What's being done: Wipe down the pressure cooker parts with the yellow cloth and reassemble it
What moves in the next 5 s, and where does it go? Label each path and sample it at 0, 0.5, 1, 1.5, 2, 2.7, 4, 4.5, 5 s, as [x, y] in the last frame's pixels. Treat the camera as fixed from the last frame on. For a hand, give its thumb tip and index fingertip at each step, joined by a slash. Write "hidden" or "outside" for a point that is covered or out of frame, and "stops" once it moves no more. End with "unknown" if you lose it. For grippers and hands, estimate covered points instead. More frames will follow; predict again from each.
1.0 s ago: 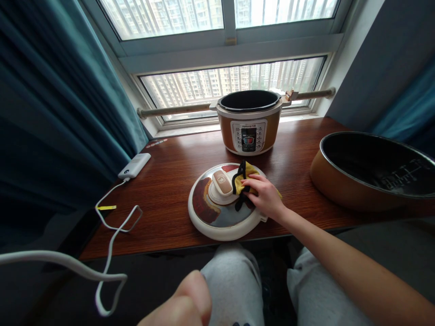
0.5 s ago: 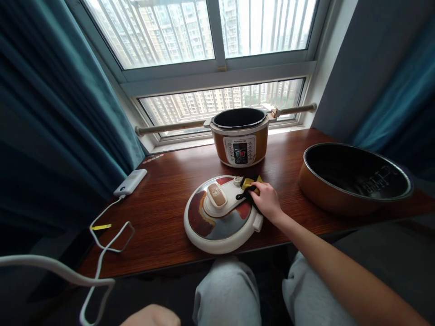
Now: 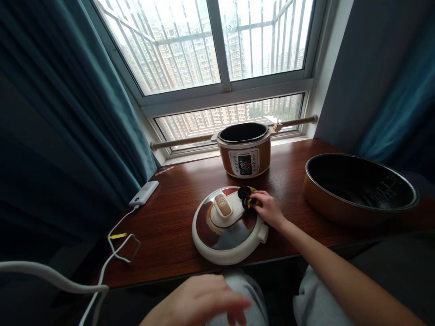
yellow cloth with black trim: [247, 197] [265, 206] [265, 207] [260, 212] [259, 212] [258, 210] [268, 187] [234, 150] [231, 146]
round pressure cooker lid with handle: [228, 224] [229, 224] [225, 224] [187, 222] [177, 232] [182, 232] [184, 228] stops
left hand: outside/[256, 302] [223, 200]/[216, 199] [199, 205]/[208, 199] [159, 228]/[163, 211] [154, 233]/[155, 218] [159, 231]/[160, 218] [215, 208]/[187, 209] [265, 210]/[256, 197] [263, 211]/[257, 200]
right hand: [252, 204]/[248, 199] [264, 198]/[265, 198] [264, 196]/[264, 197] [259, 195]/[260, 196] [259, 195]/[259, 195] [257, 193]/[257, 195] [276, 175]/[273, 175] [234, 160]/[238, 143] [227, 148]/[239, 144]

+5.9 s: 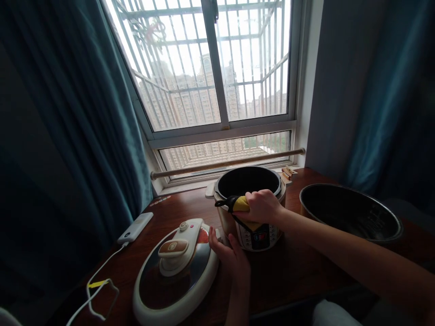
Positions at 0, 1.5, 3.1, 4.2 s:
yellow cloth with black trim: [242, 210] [226, 204] [230, 175] [225, 183]
left hand: [229, 235]/[213, 227] [234, 193]/[234, 202] [233, 174]/[230, 182] [231, 205]/[227, 207]
right hand: [235, 213]/[250, 202] [276, 189]/[267, 195] [272, 187]/[268, 200] [282, 192]/[277, 208]

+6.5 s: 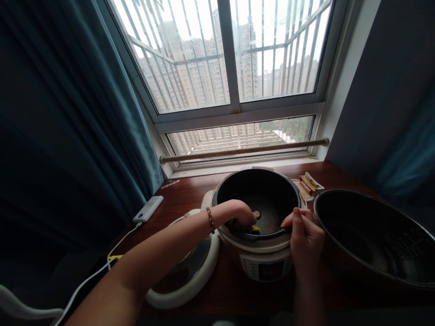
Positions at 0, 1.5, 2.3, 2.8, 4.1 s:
yellow cloth with black trim: [254, 226] [233, 227] [279, 230] [281, 193] [282, 205]
pressure cooker base with control panel: [258, 223] [247, 223] [239, 223] [244, 221] [244, 221]
left hand: [247, 233]/[249, 235] [257, 265]/[268, 267] [225, 255]/[231, 237] [230, 246]/[236, 231] [230, 247]/[235, 231]
right hand: [295, 213]/[287, 230] [245, 223]/[245, 228] [282, 226]/[282, 230] [281, 185]/[283, 189] [282, 200]/[284, 203]

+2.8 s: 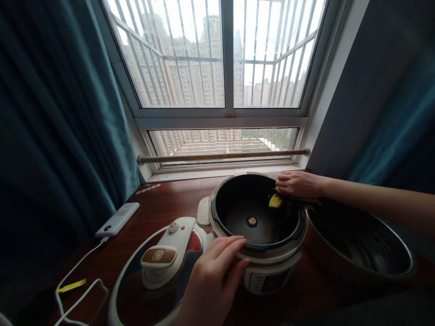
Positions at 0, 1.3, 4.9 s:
yellow cloth with black trim: [281, 198] [281, 210] [248, 223]
right hand: [281, 191]/[283, 195] [281, 206]/[281, 209] [250, 237]/[251, 234]

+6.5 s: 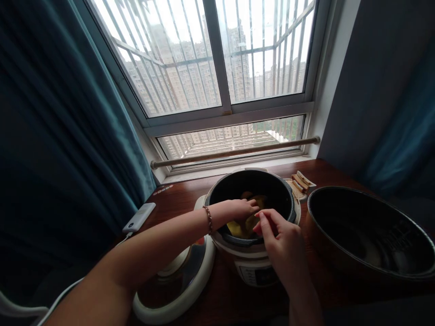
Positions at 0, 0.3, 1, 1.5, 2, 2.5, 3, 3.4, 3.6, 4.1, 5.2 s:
yellow cloth with black trim: [242, 225] [241, 215] [227, 205] [221, 186] [209, 201] [222, 221] [203, 206] [193, 211] [196, 210] [214, 231] [284, 208]
pressure cooker base with control panel: [251, 225] [252, 224] [251, 227] [251, 227] [251, 228] [248, 227] [249, 228] [248, 227] [248, 227] [246, 230] [241, 230]
left hand: [251, 224]/[257, 215] [242, 220]/[252, 203] [228, 199]/[227, 202] [208, 199]/[222, 193] [203, 224]/[210, 209] [220, 232]/[222, 216] [198, 219]/[199, 207] [188, 219]/[185, 204] [194, 219]/[194, 206] [219, 241]/[222, 219] [202, 236]/[204, 226]
right hand: [262, 215]/[255, 220] [263, 215]/[257, 221] [266, 216]/[259, 219] [265, 216]/[259, 218] [264, 216]/[258, 220] [258, 218]/[253, 221] [257, 219]/[253, 222] [257, 219]/[253, 223] [257, 219]/[252, 222] [266, 222]/[260, 223] [292, 220]/[283, 207]

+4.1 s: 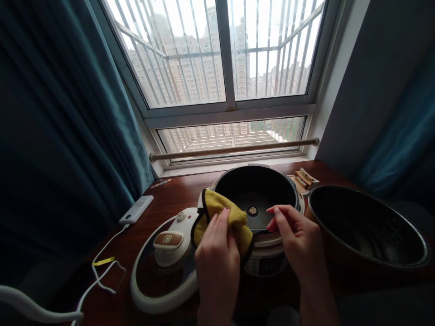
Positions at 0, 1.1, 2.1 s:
yellow cloth with black trim: [224, 219] [290, 200] [253, 165]
left hand: [228, 229]/[231, 208] [212, 224]/[212, 216] [224, 229]/[225, 216]
right hand: [276, 211]/[269, 213] [298, 211]/[290, 199] [262, 166]/[262, 167]

